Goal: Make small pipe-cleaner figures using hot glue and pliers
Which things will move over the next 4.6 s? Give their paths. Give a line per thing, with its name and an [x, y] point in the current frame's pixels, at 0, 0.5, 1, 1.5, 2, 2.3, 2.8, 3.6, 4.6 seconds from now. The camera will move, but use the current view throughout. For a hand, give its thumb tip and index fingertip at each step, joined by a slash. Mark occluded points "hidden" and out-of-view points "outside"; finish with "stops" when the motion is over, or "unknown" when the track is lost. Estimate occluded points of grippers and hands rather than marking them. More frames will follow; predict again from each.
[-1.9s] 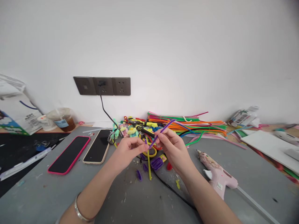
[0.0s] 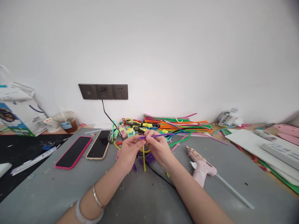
left hand: [146, 140]/[144, 139] [140, 134]/[140, 135] [148, 141]/[145, 148] [149, 142]/[146, 148] [150, 145]/[147, 153] [146, 144]/[146, 148] [144, 137]/[143, 142] [148, 146]/[145, 153] [148, 145]/[149, 152]
right hand: [147, 136]/[148, 140] [142, 141]/[144, 139] [147, 142]/[150, 143] [148, 143]/[151, 144] [147, 144]/[150, 144] [145, 140]/[149, 143] [146, 137]/[149, 140] [147, 147]/[147, 145] [144, 142]/[149, 144]

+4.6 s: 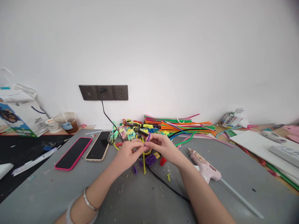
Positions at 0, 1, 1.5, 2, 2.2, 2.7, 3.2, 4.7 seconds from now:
purple pipe cleaner: [148, 139] [143, 141] [146, 143] [142, 140] [143, 141] [143, 142] [142, 141] hidden
yellow pipe cleaner: [144, 160] [144, 160] [144, 160] [144, 160] [144, 160] [144, 160] [144, 160] [152, 139]
left hand: [148, 147]/[148, 154] [145, 140]/[144, 148] [150, 150]/[147, 156] [143, 142]/[142, 149] [144, 143]/[145, 150] [144, 144]/[143, 152] [143, 142]/[142, 149] [139, 139]/[141, 138]
right hand: [144, 143]/[148, 146] [146, 141]/[147, 145] [145, 145]/[147, 146] [148, 136]/[146, 138] [146, 138]/[142, 139] [144, 141]/[142, 143] [146, 138]/[143, 140] [148, 135]/[147, 133]

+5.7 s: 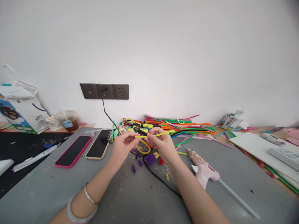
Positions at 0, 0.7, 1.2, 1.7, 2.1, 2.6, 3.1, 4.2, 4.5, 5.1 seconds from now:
yellow pipe cleaner: [153, 135] [157, 137] [156, 139] [155, 140] [155, 140] [154, 138] [149, 135] [155, 138] [155, 147] [154, 136]
left hand: [141, 139]/[140, 138] [141, 139]/[141, 140] [144, 141]/[143, 144] [146, 143]/[143, 146] [146, 144]/[143, 146] [144, 139]/[139, 145] [148, 151]/[142, 157] [140, 136]/[139, 137] [141, 137]/[141, 137] [142, 138]/[141, 144]
right hand: [147, 134]/[151, 133] [144, 138]/[146, 139] [145, 142]/[146, 144] [145, 147]/[147, 147] [146, 146]/[147, 149] [143, 141]/[145, 141] [144, 145]/[145, 145] [143, 138]/[146, 139] [143, 140]/[144, 145] [144, 139]/[143, 142]

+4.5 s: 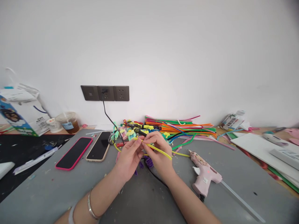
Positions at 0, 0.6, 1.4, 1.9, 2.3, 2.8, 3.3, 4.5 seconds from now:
yellow pipe cleaner: [156, 149] [154, 138] [150, 139] [151, 140] [152, 149] [150, 148] [152, 141] [149, 140]
left hand: [141, 139]/[142, 138] [143, 140]/[142, 145] [147, 150]/[148, 154] [144, 147]/[146, 151] [143, 138]/[145, 142] [143, 138]/[144, 141] [146, 144]/[145, 151] [146, 147]/[146, 154]

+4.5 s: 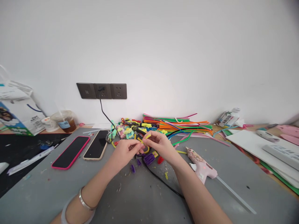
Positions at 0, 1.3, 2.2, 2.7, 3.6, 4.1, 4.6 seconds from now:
yellow pipe cleaner: [146, 138] [143, 148] [143, 142] [139, 139] [141, 140] [140, 141] [142, 144]
left hand: [143, 144]/[144, 152] [145, 149]/[139, 157] [143, 145]/[143, 148] [136, 142]/[135, 147] [140, 143]/[141, 144] [141, 143]/[142, 142] [141, 143]/[141, 144]
right hand: [142, 140]/[145, 143] [143, 150]/[145, 150] [144, 141]/[145, 143] [160, 134]/[160, 136] [144, 140]/[144, 139] [143, 142]/[144, 144] [143, 144]/[145, 147]

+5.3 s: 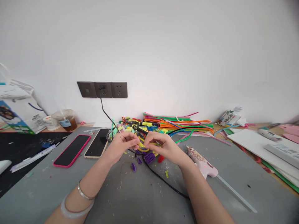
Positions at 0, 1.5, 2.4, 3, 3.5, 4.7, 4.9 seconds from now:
yellow pipe cleaner: [142, 144] hidden [143, 168] stops
yellow pipe cleaner: hidden [148, 148] [147, 140] [155, 130] [155, 135] stops
left hand: [142, 140]/[138, 143] [143, 145]/[140, 143] [142, 138]/[136, 142] [145, 141]/[139, 145] [148, 149]/[141, 153] [140, 140]/[141, 145] [140, 140]/[141, 145]
right hand: [145, 145]/[146, 149] [144, 150]/[145, 154] [144, 139]/[146, 138] [144, 138]/[145, 140] [144, 145]/[147, 144] [142, 137]/[144, 140] [144, 137]/[145, 140]

